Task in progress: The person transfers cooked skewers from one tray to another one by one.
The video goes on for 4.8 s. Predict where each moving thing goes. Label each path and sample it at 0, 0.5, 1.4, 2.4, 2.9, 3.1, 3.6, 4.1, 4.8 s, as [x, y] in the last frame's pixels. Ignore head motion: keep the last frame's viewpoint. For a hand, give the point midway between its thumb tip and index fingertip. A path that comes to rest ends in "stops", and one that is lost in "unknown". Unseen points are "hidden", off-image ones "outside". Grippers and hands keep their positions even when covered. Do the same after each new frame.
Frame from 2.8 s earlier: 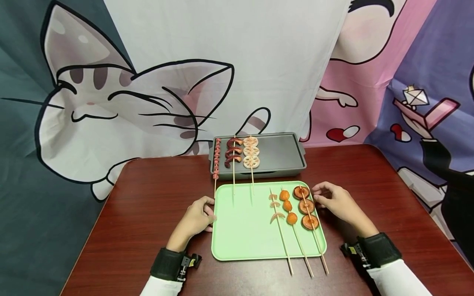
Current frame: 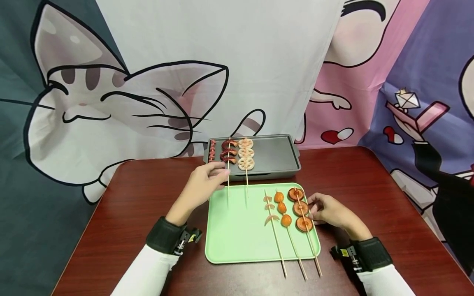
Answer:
lotus root slice skewer: [246, 164] [246, 164] [247, 162] [248, 160] [250, 164] [250, 167] [249, 176] [248, 185] [252, 209]
left hand: [222, 168] [238, 176] [246, 184] [246, 182] [247, 189] [247, 193] [246, 204] [245, 216] [248, 243]

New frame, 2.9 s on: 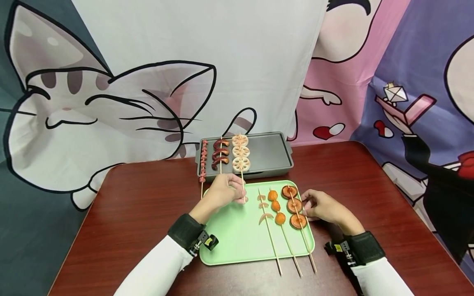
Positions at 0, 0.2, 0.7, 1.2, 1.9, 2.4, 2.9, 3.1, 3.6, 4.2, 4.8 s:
lotus root slice skewer: [241, 164] [242, 167] [241, 175] [240, 185] [245, 209] [246, 222] [248, 226] stops
left hand: [239, 189] [239, 193] [239, 204] [238, 216] [241, 243] [243, 257] [247, 259] [248, 258] [248, 260] [240, 238] [212, 183]

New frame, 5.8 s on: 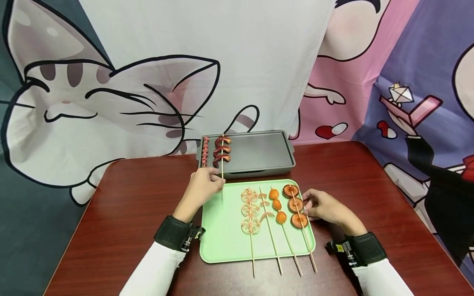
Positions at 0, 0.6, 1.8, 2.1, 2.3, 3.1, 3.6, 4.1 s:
octopus tentacle skewer: [222, 159] [223, 158] [226, 158] [226, 162] [226, 165] [231, 186] [230, 201] [230, 214]
left hand: [217, 175] [220, 181] [224, 185] [223, 193] [224, 198] [227, 223] [227, 240] [227, 253]

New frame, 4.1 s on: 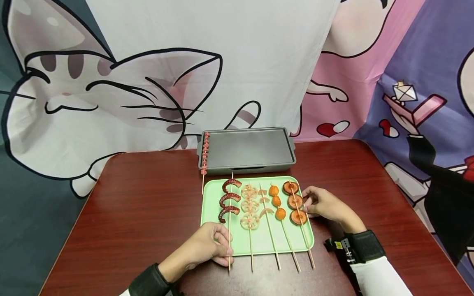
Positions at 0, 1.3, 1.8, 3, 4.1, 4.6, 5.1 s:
left hand: [227, 248] [225, 249] [219, 223] [173, 171] [198, 185] [201, 188] [204, 197]

